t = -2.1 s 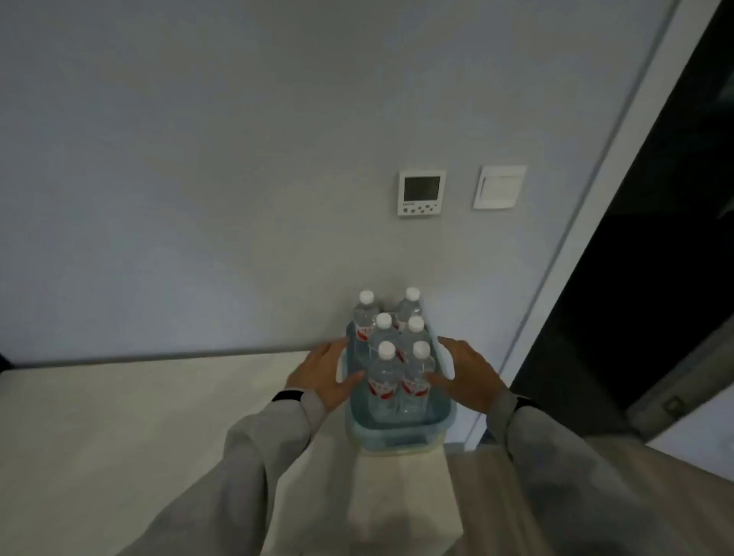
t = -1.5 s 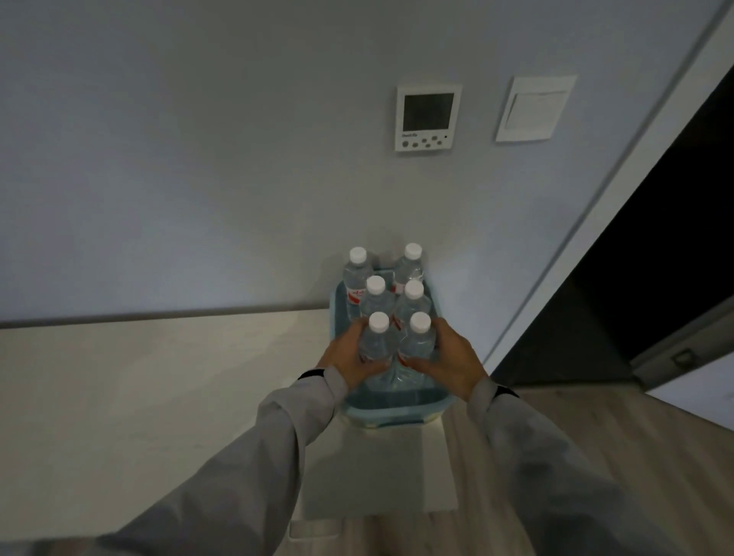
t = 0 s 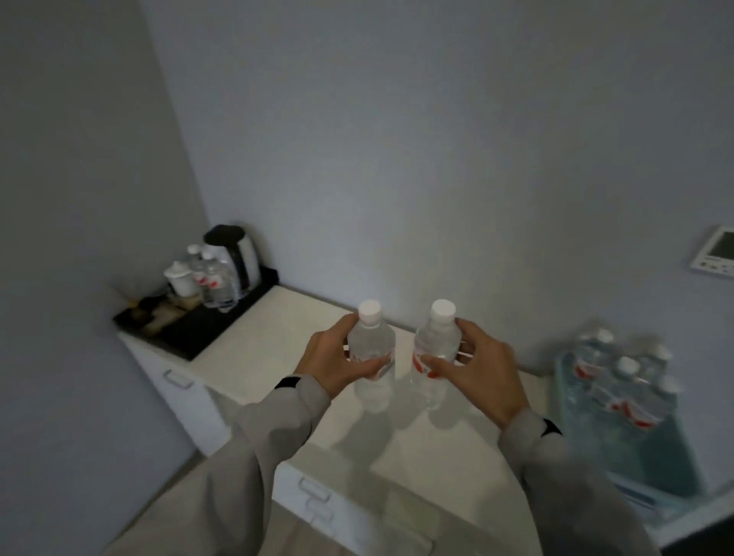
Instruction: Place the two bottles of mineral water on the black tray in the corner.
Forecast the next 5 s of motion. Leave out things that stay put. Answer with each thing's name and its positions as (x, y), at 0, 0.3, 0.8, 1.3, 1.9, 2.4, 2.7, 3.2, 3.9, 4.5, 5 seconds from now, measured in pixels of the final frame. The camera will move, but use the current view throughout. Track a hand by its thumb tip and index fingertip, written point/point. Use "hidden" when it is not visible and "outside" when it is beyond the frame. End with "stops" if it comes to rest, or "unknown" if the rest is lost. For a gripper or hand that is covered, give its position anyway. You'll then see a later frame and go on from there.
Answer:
clear water bottle with white cap and red label: (372, 353) (220, 336) (109, 282) (80, 266) (129, 262) (158, 276) (164, 274) (171, 275) stops
clear water bottle with white cap and red label: (436, 353) (291, 329) (180, 282) (136, 270) (166, 274) (178, 283) (181, 281) stops
left hand: (387, 361)/(373, 319) (243, 340)/(230, 302) (136, 289)/(118, 254) (102, 276)/(97, 248) (142, 267)/(147, 249) (167, 279)/(175, 268) (174, 278)/(177, 266) (177, 282)/(183, 267) (180, 270)/(183, 266) stops
right hand: (423, 363)/(439, 323) (282, 340)/(293, 302) (165, 288)/(183, 259) (123, 275)/(150, 254) (156, 275)/(179, 263) (168, 283)/(193, 275) (172, 280)/(196, 272) (176, 282)/(195, 269) (184, 282)/(202, 271) stops

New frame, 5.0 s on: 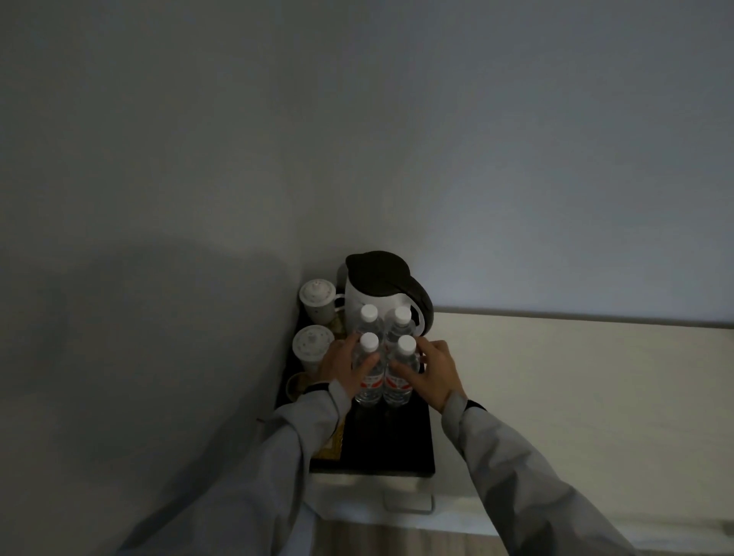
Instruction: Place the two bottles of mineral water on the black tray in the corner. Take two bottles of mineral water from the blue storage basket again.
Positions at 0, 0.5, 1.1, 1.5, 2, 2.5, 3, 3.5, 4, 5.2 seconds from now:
left hand: (378, 353)/(367, 339) (379, 355)/(370, 339) (376, 355)/(369, 340) (376, 355)/(368, 339) (377, 355)/(368, 339) (377, 355)/(369, 340) (376, 355)/(368, 339) (378, 350)/(369, 333) (501, 347)/(491, 287) outside
right hand: (394, 364)/(405, 340) (394, 364)/(404, 343) (393, 364)/(402, 342) (392, 363)/(402, 342) (394, 366)/(403, 344) (394, 365)/(403, 341) (395, 366)/(403, 342) (400, 365)/(414, 337) (573, 371)/(597, 318) outside

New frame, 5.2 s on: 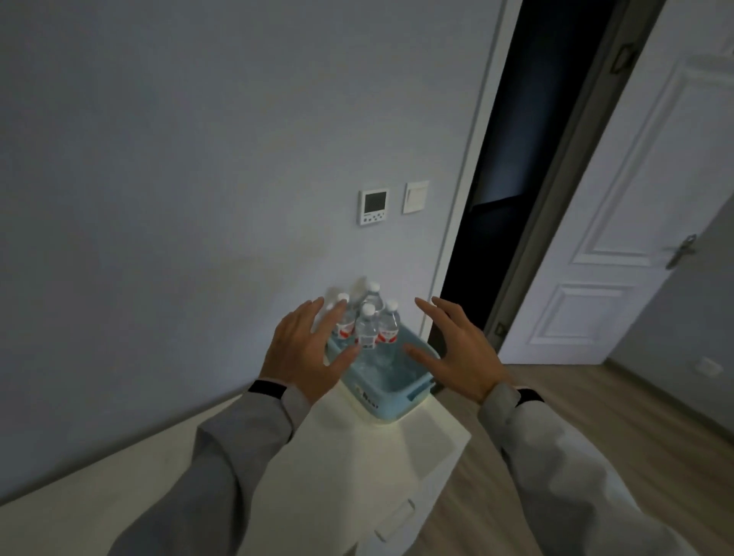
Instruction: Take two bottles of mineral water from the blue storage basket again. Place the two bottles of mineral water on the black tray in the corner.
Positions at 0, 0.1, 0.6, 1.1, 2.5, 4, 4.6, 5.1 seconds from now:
clear water bottle with white cap and red label: (367, 329) (367, 329) (367, 329) (369, 326) (305, 359) hidden hidden hidden
clear water bottle with white cap and red label: (389, 324) (389, 324) (389, 324) (391, 321) (353, 328) hidden hidden outside
left hand: (356, 346)/(340, 305) (368, 330)/(351, 294) (381, 320)/(360, 303) (387, 322)/(362, 304) (332, 353)/(293, 334) unknown
right hand: (408, 342)/(420, 297) (416, 325)/(424, 285) (408, 314)/(407, 289) (391, 323)/(388, 305) (357, 334)/(347, 296) unknown

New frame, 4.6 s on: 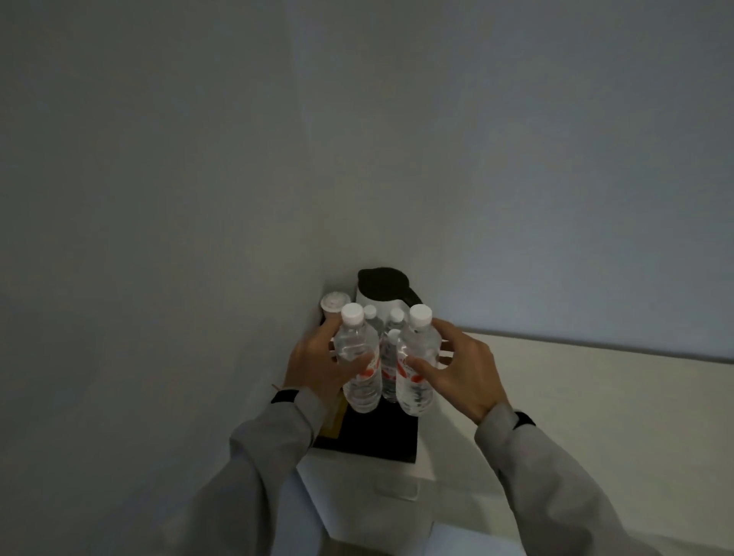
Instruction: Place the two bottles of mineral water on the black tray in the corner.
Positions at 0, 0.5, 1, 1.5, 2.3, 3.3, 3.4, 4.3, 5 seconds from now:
clear water bottle with white cap and red label: (358, 358) (346, 374) (353, 377) stops
clear water bottle with white cap and red label: (417, 360) (398, 381) (390, 385) (385, 382) stops
left hand: (372, 357)/(350, 319) (361, 376)/(348, 347) (368, 382)/(358, 358) (370, 381)/(359, 355) (359, 383)/(351, 358) (361, 374)/(355, 354) stops
right hand: (407, 360)/(423, 320) (389, 382)/(405, 352) (380, 385)/(400, 360) (377, 385)/(396, 361) (382, 384)/(395, 367) (380, 379)/(390, 360) stops

